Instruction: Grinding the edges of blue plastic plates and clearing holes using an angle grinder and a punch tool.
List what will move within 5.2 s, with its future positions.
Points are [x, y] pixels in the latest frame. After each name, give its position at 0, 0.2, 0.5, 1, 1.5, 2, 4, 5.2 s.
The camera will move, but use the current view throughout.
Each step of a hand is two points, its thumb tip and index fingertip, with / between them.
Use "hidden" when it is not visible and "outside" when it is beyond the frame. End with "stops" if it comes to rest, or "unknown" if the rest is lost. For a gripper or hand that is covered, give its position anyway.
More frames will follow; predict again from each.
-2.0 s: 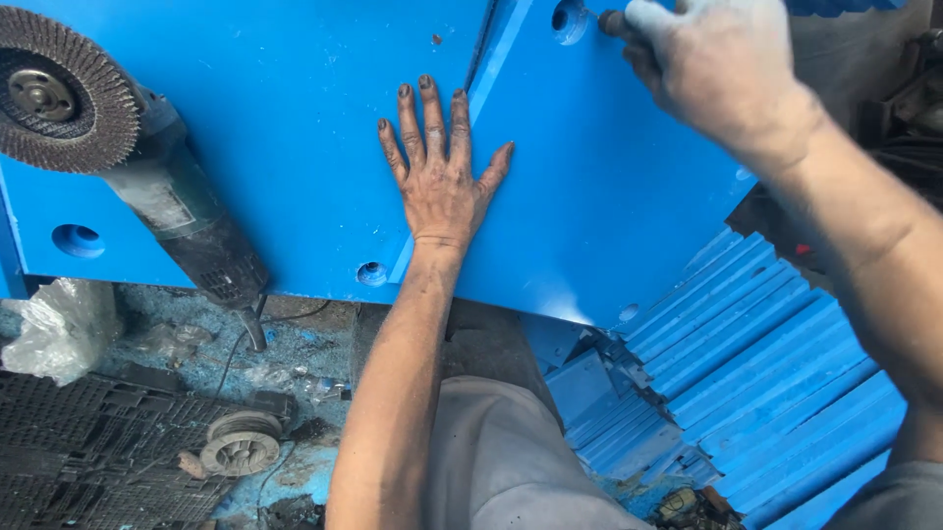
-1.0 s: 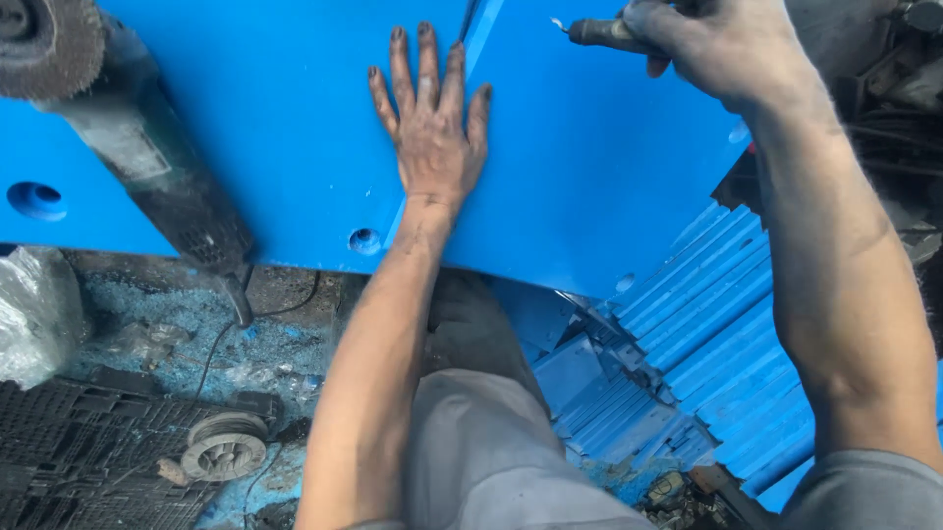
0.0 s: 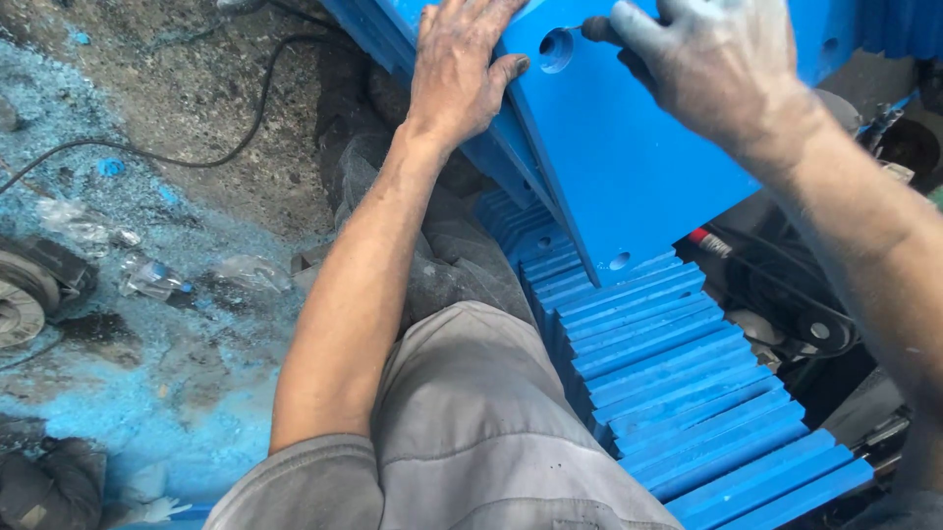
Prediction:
handheld deburring punch tool: [611, 32] [586, 98] [529, 85] [609, 67] outside stops
blue plastic plate with corner holes: [663, 103] [675, 99] [684, 88] [677, 72] [736, 90] [622, 110] hidden [730, 458]
left hand: [527, 65]/outside [525, 69]/[527, 1] [528, 66]/outside [515, 78]/[517, 5] [551, 128]/[557, 89] [485, 129]/[453, 69] outside [801, 342]/[803, 324]
right hand: [618, 53]/[605, 28] [598, 114]/[594, 84] [550, 86]/[550, 68] [611, 70]/[622, 71] [680, 11]/outside [654, 231]/[661, 239] unknown

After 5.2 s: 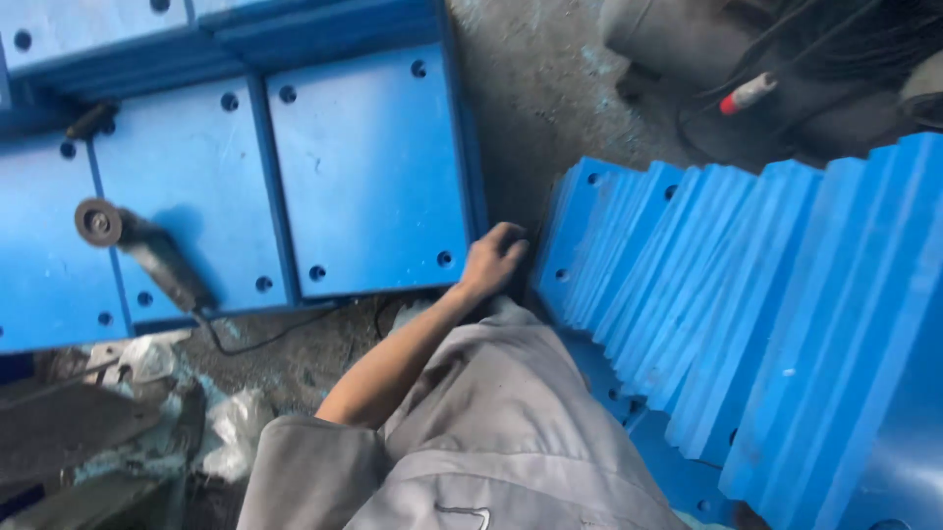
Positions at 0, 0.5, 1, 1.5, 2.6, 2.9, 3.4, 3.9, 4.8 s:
angle grinder: [147, 253] [147, 253] [147, 253] [206, 237] [237, 257] stops
handheld deburring punch tool: [90, 122] hidden hidden hidden [316, 110] [434, 95] [497, 128] [487, 127] [475, 125]
left hand: [523, 243]/[520, 230] [323, 279]/[315, 273] [305, 287]/[293, 276] [285, 272]/[255, 255] [322, 159]/[312, 144] [469, 256]/[465, 253] [422, 204]/[407, 185] stops
right hand: [658, 508]/[653, 496] [567, 364]/[568, 351] [538, 360]/[541, 351] [542, 358]/[546, 353] [505, 382]/[510, 373] [470, 281]/[481, 269] [543, 221]/[547, 210] [534, 207]/[528, 202] [520, 218]/[521, 217]

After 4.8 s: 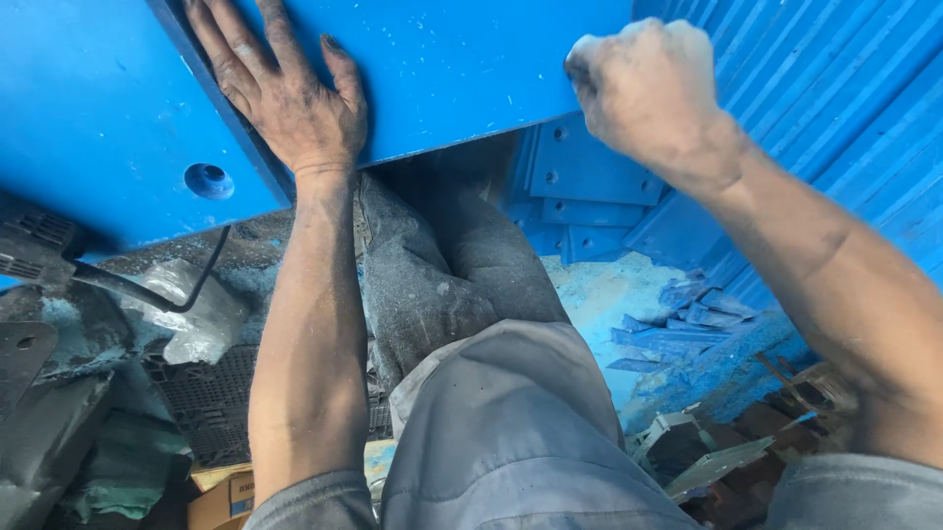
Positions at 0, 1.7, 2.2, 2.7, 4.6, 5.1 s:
handheld deburring punch tool: [578, 71] outside outside outside hidden outside
blue plastic plate with corner holes: [435, 59] outside outside outside outside outside
left hand: [323, 38]/outside outside outside outside outside outside
right hand: [580, 74]/[581, 69] outside outside outside unknown

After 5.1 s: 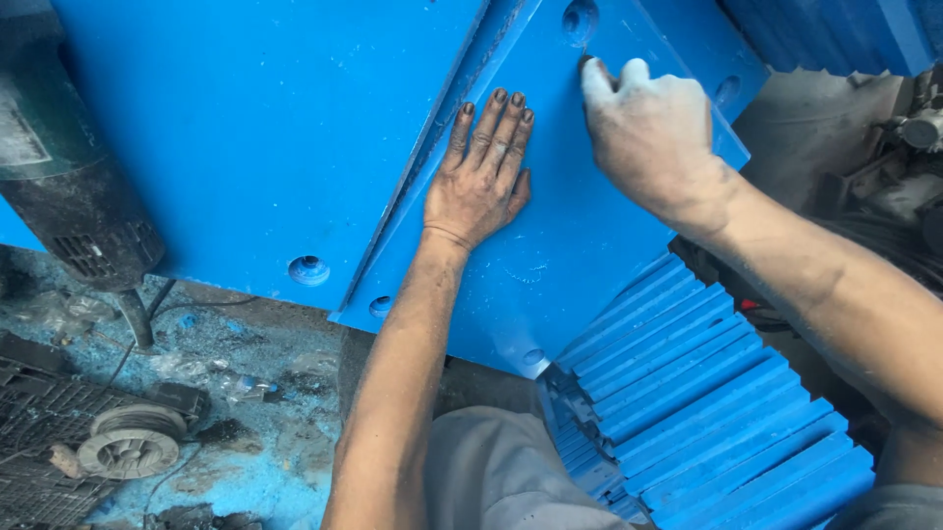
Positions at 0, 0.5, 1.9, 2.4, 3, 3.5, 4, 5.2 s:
angle grinder: [62, 155] [62, 155] [62, 155] [62, 155] [62, 155] [62, 155] [62, 155] [658, 395]
handheld deburring punch tool: [592, 71] [640, 69] [318, 320] [346, 368] [354, 312] [418, 320] [437, 206] hidden
blue plastic plate with corner holes: [553, 191] [542, 199] [624, 129] [608, 123] [602, 117] [609, 174] stops
left hand: [525, 169]/[527, 108] [515, 178]/[515, 122] [371, 255]/[344, 241] [378, 246]/[357, 231] [368, 254]/[348, 235] [336, 303]/[329, 296] [373, 339]/[361, 320] [610, 497]/[620, 410]
right hand: [604, 96]/[597, 66] [667, 58]/[680, 68] [373, 264]/[367, 261] [430, 312]/[410, 281] [397, 259]/[408, 252] [480, 260]/[474, 237] [449, 181]/[473, 128] [642, 402]/[618, 354]

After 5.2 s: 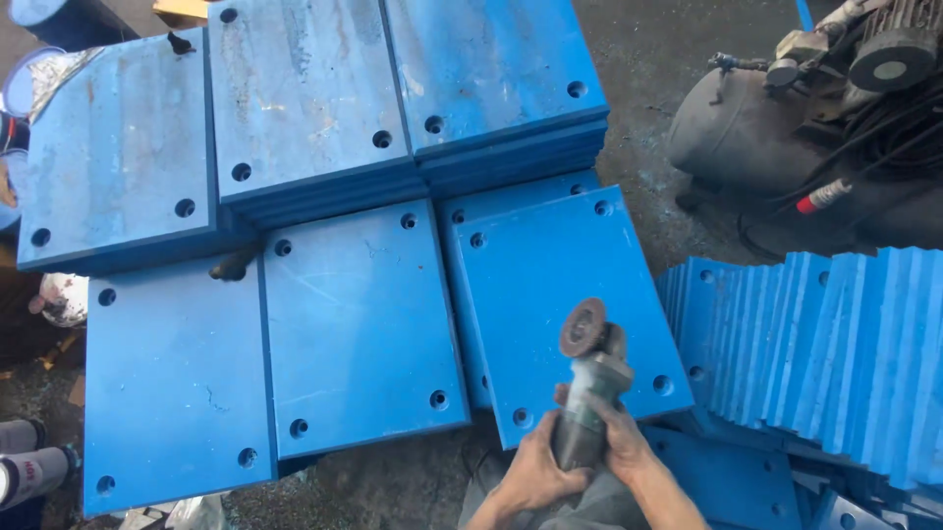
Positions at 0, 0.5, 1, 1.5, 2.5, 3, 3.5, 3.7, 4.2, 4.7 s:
angle grinder: [592, 390] [648, 476] [632, 511] outside [640, 522] outside [636, 507] [619, 484] [614, 452] [599, 337]
blue plastic plate with corner holes: [563, 309] [563, 309] [416, 345] [403, 340] [409, 351] [347, 323] [416, 335] [434, 333] [436, 330] [452, 322]
left hand: [582, 471]/[561, 412] outside/[614, 504] [391, 356]/[364, 358] [399, 306]/[366, 315] [362, 451]/[336, 451] [290, 294]/[231, 318] [401, 289]/[377, 270] [452, 286]/[432, 267] [460, 287]/[440, 268] [473, 290]/[451, 268]
right hand: [583, 401]/[568, 388] [646, 467]/[631, 459] [629, 486]/[625, 481] [629, 497]/[625, 490] [635, 500]/[628, 494] [643, 518]/[636, 505] [628, 483]/[636, 467] [610, 470]/[635, 445] [602, 432]/[626, 413] [583, 324]/[603, 305]

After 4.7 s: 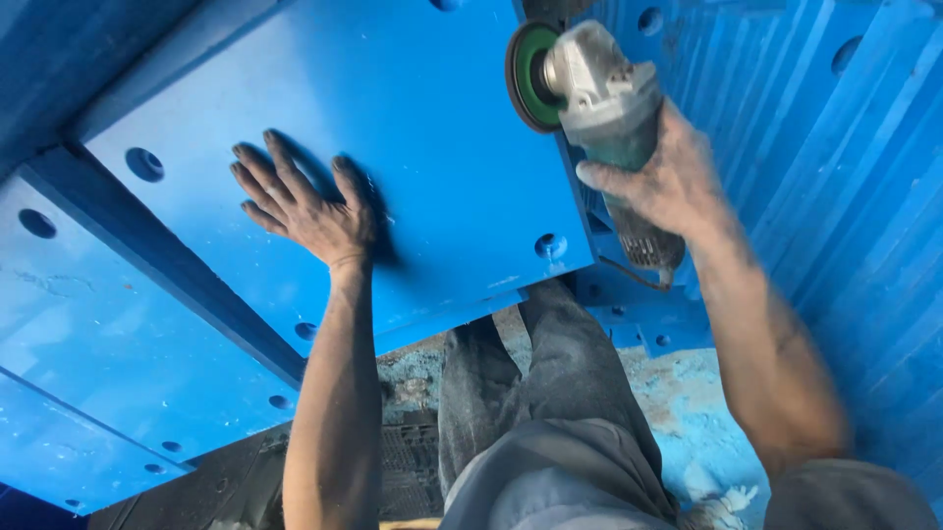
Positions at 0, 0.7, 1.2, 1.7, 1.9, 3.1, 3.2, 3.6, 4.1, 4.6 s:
angle grinder: [611, 132] [672, 297] [698, 333] [663, 315] [644, 250] [699, 371] [714, 371] [742, 390] [743, 391] [727, 395]
blue plastic plate with corner holes: [354, 162] [356, 149] [362, 195] [387, 188] [391, 178] hidden hidden [394, 202] [455, 217] [376, 231]
left hand: [339, 158]/[267, 135] [320, 149]/[243, 128] [312, 35]/outside [337, 40]/outside [378, 52]/[350, 15] unknown
right hand: [580, 176]/[616, 92] [691, 325]/[665, 277] [697, 366]/[683, 318] [659, 351]/[649, 305] [645, 284]/[632, 234] [691, 393]/[678, 361] [708, 401]/[692, 362] [743, 419]/[713, 365] [755, 427]/[719, 364] [723, 422]/[705, 355]

